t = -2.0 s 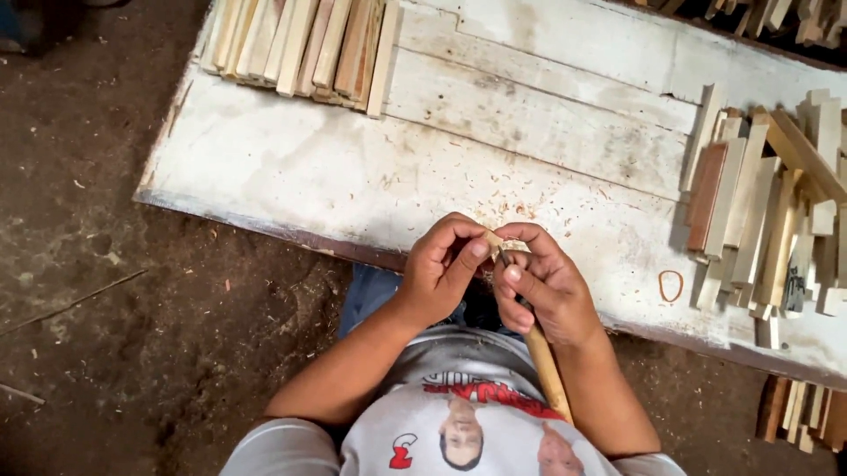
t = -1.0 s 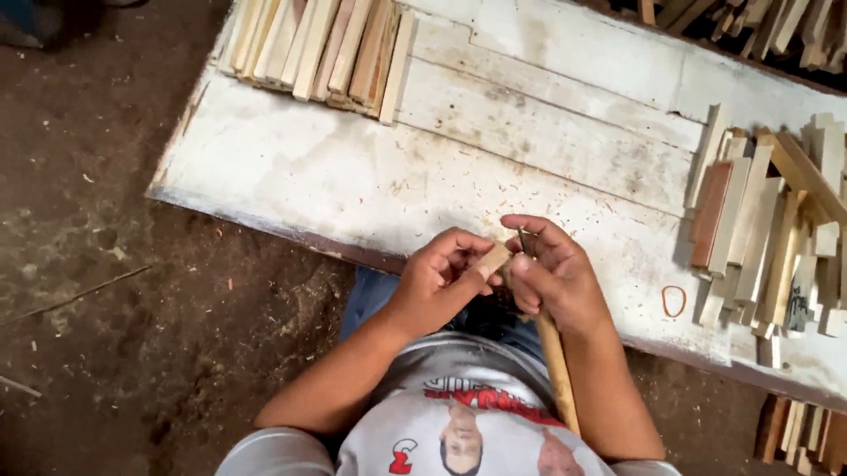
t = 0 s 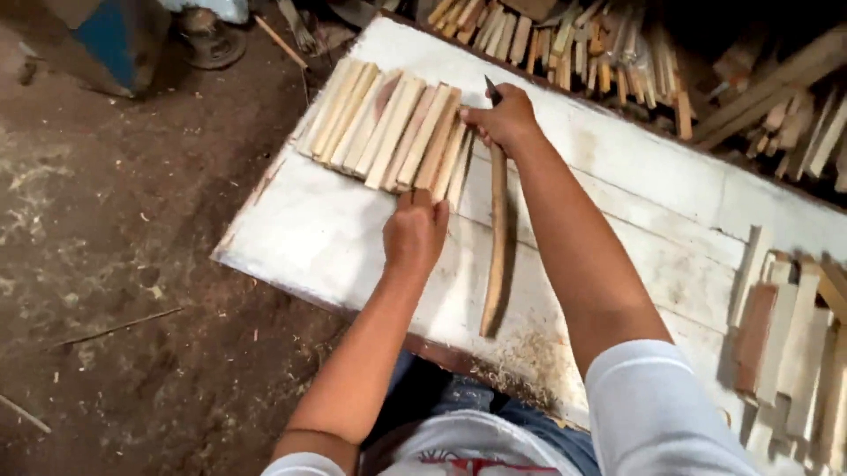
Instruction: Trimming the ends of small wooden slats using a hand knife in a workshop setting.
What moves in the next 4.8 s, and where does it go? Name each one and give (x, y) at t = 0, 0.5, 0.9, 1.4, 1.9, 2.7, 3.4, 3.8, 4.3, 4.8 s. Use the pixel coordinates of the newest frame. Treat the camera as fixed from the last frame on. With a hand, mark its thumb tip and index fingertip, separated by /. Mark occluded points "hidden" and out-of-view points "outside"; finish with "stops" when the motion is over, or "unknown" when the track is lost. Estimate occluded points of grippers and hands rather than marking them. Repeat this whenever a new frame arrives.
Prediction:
long wooden-handled knife: (499, 205) outside outside outside outside outside outside outside outside outside
pale wooden slat: (748, 275) (748, 275) (756, 264) (769, 248) (786, 227) (585, 399) (574, 398) (555, 392) (560, 400) (569, 405)
left hand: (446, 209)/(425, 204) (670, 285)/(666, 258) (779, 255)/(763, 256) (778, 260)/(767, 260) (805, 203)/(782, 184) (577, 412)/(591, 384) (580, 406)/(595, 387) (564, 397)/(556, 388) (576, 403)/(565, 394) (568, 395)/(571, 392)
right hand: (465, 116)/(486, 98) (720, 366)/(708, 309) outside/(781, 469) outside/(758, 447) outside/(725, 438) (591, 437)/(591, 385) (633, 438)/(624, 389) (582, 432)/(576, 385) (592, 435)/(581, 389) (594, 433)/(587, 377)

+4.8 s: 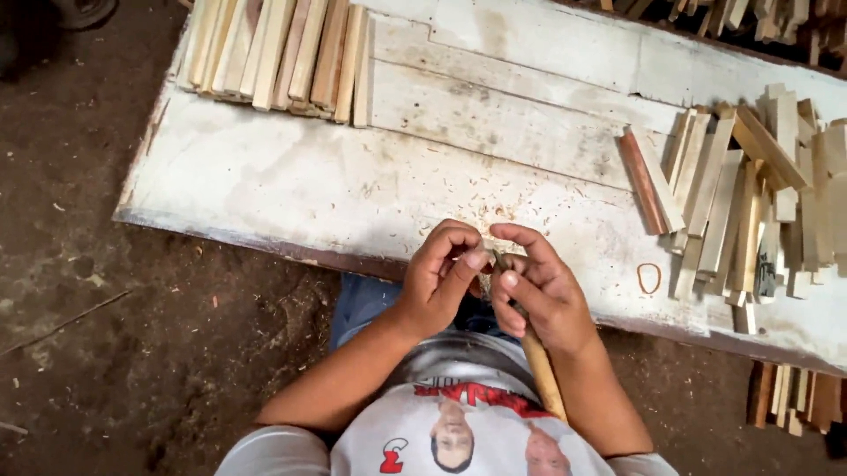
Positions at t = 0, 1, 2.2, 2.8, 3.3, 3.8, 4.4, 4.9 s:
long wooden-handled knife: (532, 344) (525, 342) (526, 330) (552, 312) (554, 286) (536, 298) (547, 298) (526, 306)
pale wooden slat: (479, 258) (474, 252) (473, 239) (468, 222) (490, 191) (497, 177) (486, 191) (469, 199)
left hand: (474, 247)/(480, 247) (470, 252)/(470, 247) (460, 226)/(474, 231) (399, 178)/(451, 215) (492, 202)/(497, 183) (484, 197)/(495, 160) (486, 197)/(496, 182) (481, 203)/(473, 199)
right hand: (505, 278)/(495, 231) (493, 277)/(482, 245) (496, 259)/(485, 231) (522, 219)/(520, 200) (546, 178)/(532, 146) (511, 216)/(508, 169) (538, 209)/(534, 166) (496, 224)/(486, 188)

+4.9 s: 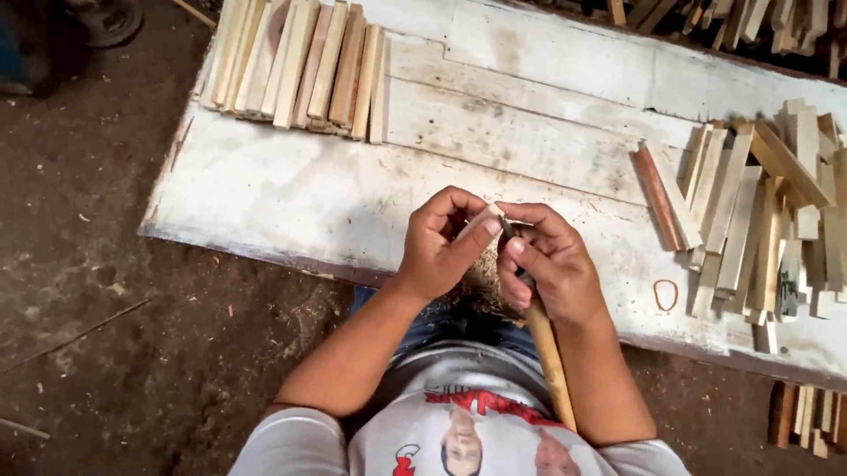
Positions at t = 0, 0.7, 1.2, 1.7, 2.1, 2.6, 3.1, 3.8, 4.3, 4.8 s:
long wooden-handled knife: (541, 327) (544, 320) (541, 328) (553, 329) (553, 316) (539, 327) (558, 313) (479, 161) (436, 121) (653, 314)
pale wooden slat: (484, 219) (495, 222) (492, 218) (498, 232) (503, 238) (495, 215) (486, 237) (374, 103) (345, 57) (363, 79)
left hand: (496, 223)/(487, 219) (495, 224)/(490, 216) (489, 224)/(480, 216) (496, 233)/(492, 226) (507, 244)/(500, 231) (480, 208)/(495, 220) (487, 224)/(500, 235) (391, 156)/(379, 139) (339, 115)/(357, 121) (618, 189)/(628, 180)
right hand: (511, 244)/(501, 209) (516, 235)/(503, 202) (508, 249)/(497, 212) (532, 242)/(518, 204) (535, 223)/(527, 194) (513, 246)/(503, 205) (547, 217)/(544, 187) (401, 61)/(407, 36) (368, 28)/(389, 7) (660, 204)/(649, 165)

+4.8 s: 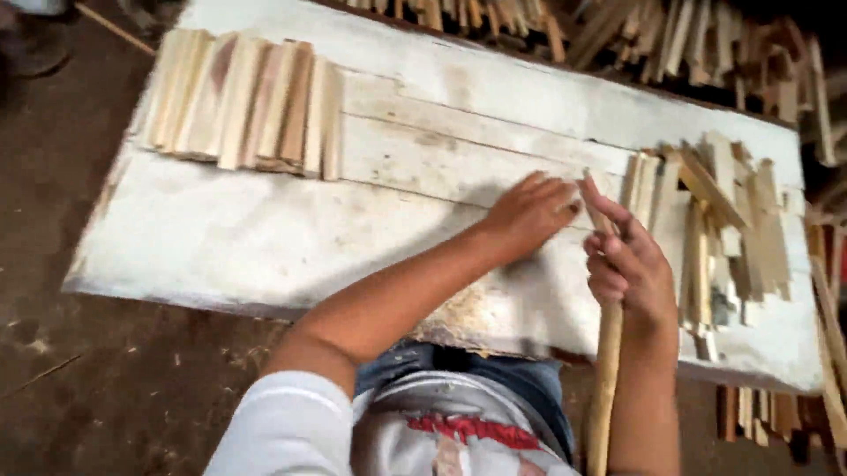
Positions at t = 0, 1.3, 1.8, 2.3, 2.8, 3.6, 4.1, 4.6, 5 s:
long wooden-handled knife: (609, 341) (516, 374) (518, 381) (546, 368) (519, 388) (528, 375) (513, 384) (513, 385) (524, 372)
pale wooden slat: (602, 192) (469, 254) (473, 263) (471, 275) (455, 281) (455, 289) (461, 271) stops
left hand: (568, 218)/(577, 208) (464, 277)/(470, 238) (469, 289)/(473, 249) (477, 290)/(487, 266) (471, 285)/(465, 287) (468, 297)/(463, 285) (457, 279)/(463, 278) (463, 284)/(464, 280) (446, 280)/(469, 286)
right hand: (607, 236)/(594, 198) (483, 295)/(477, 250) (487, 300)/(480, 263) (537, 274)/(528, 242) (488, 308)/(476, 270) (505, 283)/(497, 253) (480, 308)/(472, 265) (482, 309)/(475, 263) (504, 284)/(495, 253)

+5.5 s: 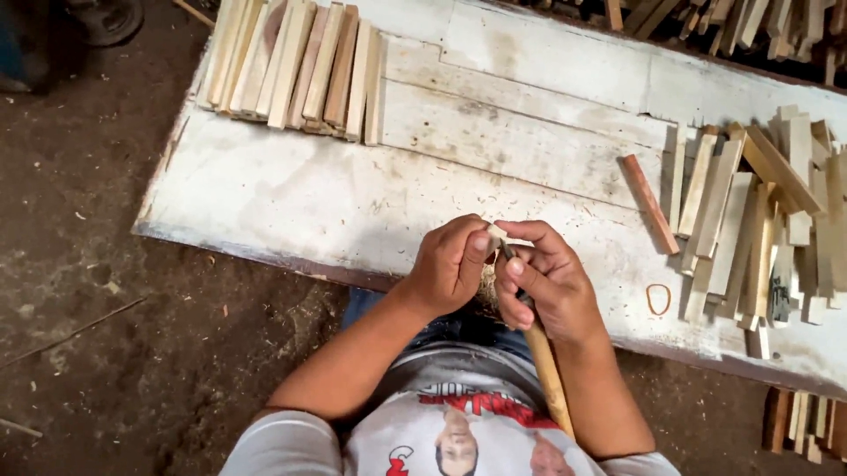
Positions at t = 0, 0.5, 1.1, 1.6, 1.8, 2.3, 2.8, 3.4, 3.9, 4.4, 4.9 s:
long wooden-handled knife: (537, 341) (539, 341) (535, 337) (553, 334) (552, 325) (544, 334) (562, 321) (528, 340) (529, 339) (530, 337) (523, 338)
pale wooden slat: (495, 234) (494, 239) (435, 251) (461, 270) (499, 220) (511, 220) (501, 228) (469, 235) (476, 233) (470, 243) (476, 230)
left hand: (478, 232)/(490, 255) (480, 217)/(482, 258) (346, 232)/(401, 257) (486, 271)/(501, 240) (493, 241)/(500, 211) (497, 239)/(512, 202) (505, 242)/(514, 216) (481, 236)/(473, 245) (483, 235)/(478, 246) (480, 241)/(477, 241) (462, 232)/(482, 234)
right hand: (510, 264)/(500, 229) (509, 260)/(499, 231) (517, 245)/(487, 227) (506, 250)/(508, 214) (540, 239)/(539, 193) (524, 252)/(520, 210) (552, 223)/(545, 190) (498, 264)/(489, 223) (502, 261)/(491, 224) (502, 252)/(494, 226) (493, 261)/(484, 219)

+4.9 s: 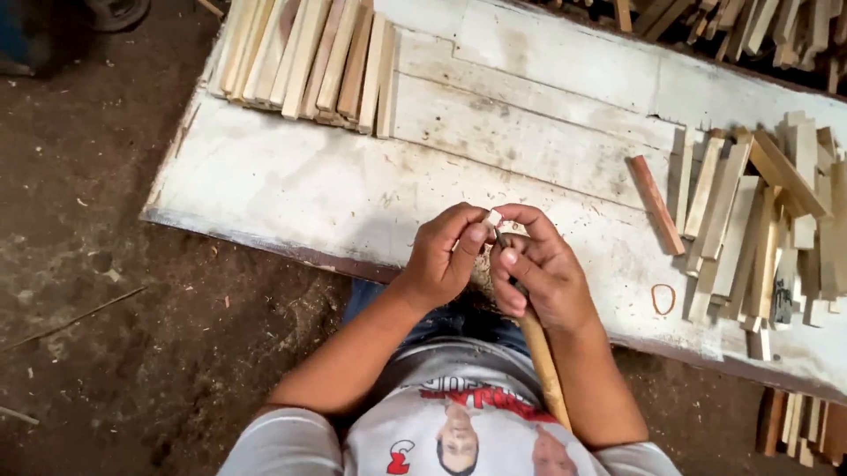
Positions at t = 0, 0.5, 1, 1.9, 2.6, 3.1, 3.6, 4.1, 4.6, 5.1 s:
long wooden-handled knife: (533, 331) (547, 324) (533, 330) (480, 146) (568, 212) (702, 380) (605, 341) (564, 345) (576, 345) (554, 352)
pale wooden slat: (490, 222) (488, 235) (484, 235) (387, 85) (358, 53) stops
reddish-brown wooden slat: (658, 205) (658, 205) (658, 205) (658, 205) (658, 205) (650, 192) (559, 211) (529, 225) (531, 235) (503, 234)
left hand: (475, 223)/(494, 227) (471, 223)/(496, 226) (469, 225)/(487, 233) (385, 133)/(374, 112) (436, 112)/(428, 91) (672, 238)/(677, 229) (560, 225)/(570, 199) (528, 244)/(533, 216) (538, 251)/(541, 221) (508, 242)/(511, 237)
right hand: (506, 254)/(497, 211) (532, 235)/(523, 204) (506, 250)/(498, 222) (405, 23)/outside (497, 87)/(493, 52) (764, 301)/(745, 265) (596, 255)/(600, 206) (536, 259)/(535, 218) (553, 254)/(547, 223) (530, 273)/(518, 232)

